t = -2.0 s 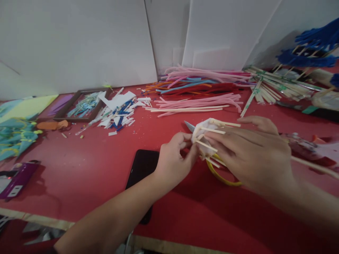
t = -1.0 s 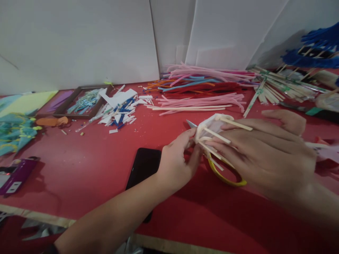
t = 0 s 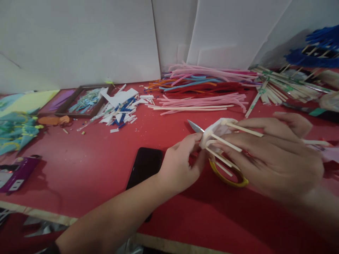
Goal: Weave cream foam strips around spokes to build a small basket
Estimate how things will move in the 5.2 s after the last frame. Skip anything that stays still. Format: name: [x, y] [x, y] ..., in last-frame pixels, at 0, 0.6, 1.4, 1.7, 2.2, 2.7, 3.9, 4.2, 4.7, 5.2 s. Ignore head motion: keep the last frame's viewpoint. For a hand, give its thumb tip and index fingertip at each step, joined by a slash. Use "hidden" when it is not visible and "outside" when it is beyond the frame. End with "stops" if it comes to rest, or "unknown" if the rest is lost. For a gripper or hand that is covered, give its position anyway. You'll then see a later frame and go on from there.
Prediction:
small cream woven basket with stick spokes: [218, 138] [216, 140] [211, 139] [211, 141] [207, 136] [223, 156] [218, 168] [223, 163] [220, 163] [218, 165]
left hand: [207, 151]/[210, 139] [205, 147]/[210, 143] [201, 143]/[203, 138] [203, 144]/[203, 143] [198, 135]/[195, 137] [211, 153]/[208, 151] [181, 130]/[178, 139] [197, 130]/[193, 135] [157, 99]/[149, 121] [207, 155]/[203, 150]
right hand: [224, 138]/[218, 143] [216, 137]/[212, 140] [210, 137]/[207, 137] [211, 139]/[207, 141] [220, 139]/[215, 142] unknown

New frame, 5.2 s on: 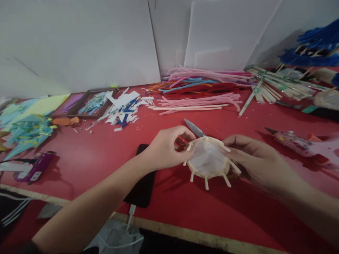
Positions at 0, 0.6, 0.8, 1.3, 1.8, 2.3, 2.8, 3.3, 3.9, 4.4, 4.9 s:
small cream woven basket with stick spokes: [208, 158] [206, 160] [205, 161] [205, 160] [206, 159] [207, 156] [207, 151] [210, 146] [212, 131] [200, 132] [204, 153]
left hand: [198, 149]/[195, 145] [194, 150]/[192, 150] [194, 150]/[192, 151] [199, 147]/[191, 147] [202, 148]/[194, 147] [198, 149]/[197, 138] [158, 127]/[165, 127] [175, 131]/[168, 123] [217, 172]/[205, 140] [214, 154]/[196, 125] [214, 179]/[203, 136]
right hand: [218, 148]/[221, 150] [214, 150]/[219, 156] [214, 150]/[219, 156] [216, 151]/[219, 154] [216, 149]/[220, 153] [218, 146]/[220, 151] [220, 142]/[223, 148] [226, 139]/[230, 143] [225, 139]/[228, 143] [215, 159]/[214, 156] [223, 151]/[221, 152]

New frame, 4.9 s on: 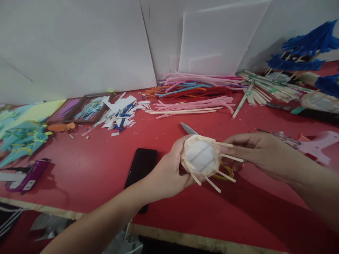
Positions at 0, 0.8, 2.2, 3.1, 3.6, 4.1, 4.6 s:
small cream woven basket with stick spokes: [201, 156] [200, 167] [203, 136] [199, 138] [202, 138] [205, 140] [207, 139]
left hand: [211, 182]/[199, 139] [199, 190]/[212, 155] [210, 148]/[202, 143] [204, 149]/[201, 147] [207, 147]/[200, 144] [205, 145]/[203, 148] [204, 148]/[202, 147]
right hand: [218, 154]/[218, 154] [225, 172]/[217, 171] [212, 153]/[203, 156] [210, 155]/[199, 160] [209, 158]/[201, 169] [212, 158]/[206, 168] [213, 159]/[206, 166]

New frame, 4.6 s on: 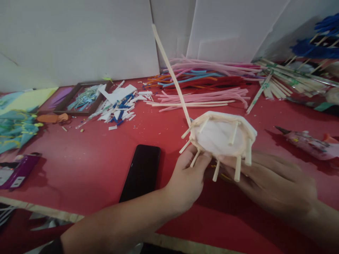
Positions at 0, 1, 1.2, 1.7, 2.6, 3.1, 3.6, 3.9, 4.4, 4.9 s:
small cream woven basket with stick spokes: [222, 137] [226, 128] [228, 129] [238, 124] [228, 128] [230, 126] [231, 130] [233, 130] [233, 132] [231, 134]
left hand: [218, 147]/[214, 146] [209, 144]/[209, 150] [231, 152]/[213, 148] [197, 163]/[209, 135] [240, 151]/[214, 133] [230, 146]/[216, 138] [237, 147]/[220, 137] [235, 148]/[218, 141] [240, 149]/[220, 144] [234, 147]/[220, 145]
right hand: [228, 161]/[218, 169] [235, 149]/[230, 149] [238, 154]/[226, 155] [244, 149]/[237, 152] [239, 149]/[236, 150] [238, 153]/[229, 154] [236, 156]/[227, 160] [238, 156]/[230, 159] [238, 160]/[227, 163] [234, 164]/[224, 167]

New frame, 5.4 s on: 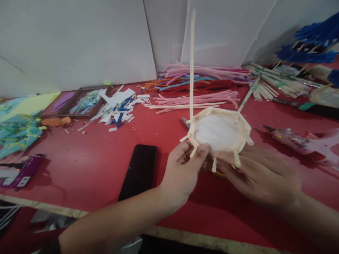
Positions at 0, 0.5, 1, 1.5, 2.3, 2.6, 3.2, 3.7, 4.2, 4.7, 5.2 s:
small cream woven basket with stick spokes: [219, 132] [221, 128] [214, 130] [207, 132] [203, 138] [204, 138] [204, 140] [203, 141] [213, 130] [212, 132] [211, 133]
black smartphone: [138, 174] [138, 174] [138, 174] [138, 174] [138, 174] [138, 174] [138, 174] [138, 174] [138, 174] [142, 178] [145, 179]
left hand: [215, 143]/[209, 144] [221, 148]/[213, 144] [222, 159]/[204, 145] [224, 148]/[216, 145] [215, 147]/[209, 149] [214, 148]/[210, 146] [207, 151]/[204, 149] [217, 159]/[203, 151] [151, 136]/[155, 132] [151, 163]/[152, 137] [164, 155]/[153, 137]
right hand: [220, 158]/[211, 160] [225, 151]/[219, 153] [225, 150]/[220, 151] [226, 147]/[221, 146] [220, 158]/[213, 157] [221, 158]/[212, 157] [217, 162]/[210, 162] [220, 161]/[211, 161] [229, 149]/[223, 152] [226, 150]/[221, 153] [227, 150]/[221, 153]

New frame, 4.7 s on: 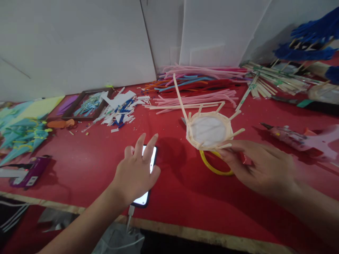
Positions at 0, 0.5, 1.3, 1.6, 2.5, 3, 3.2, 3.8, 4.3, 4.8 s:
small cream woven basket with stick spokes: [209, 131] [208, 131] [215, 126] [215, 129] [209, 127] [208, 130] [208, 131] [205, 137] [206, 130] [211, 124]
left hand: [152, 161]/[152, 136] [164, 153]/[154, 137] [213, 145]/[204, 144] [213, 152]/[197, 149] [185, 132]/[189, 128] [196, 146]/[198, 146] [200, 146]/[200, 148] [195, 152]/[198, 154] [160, 85]/[164, 97] [180, 144]/[168, 121]
right hand: [223, 148]/[218, 150] [223, 147]/[218, 150] [222, 150]/[212, 151] [221, 153]/[207, 150] [218, 144]/[212, 144] [216, 149]/[211, 150] [216, 150]/[209, 151] [216, 154]/[207, 157] [215, 146]/[212, 147] [219, 142]/[218, 141]

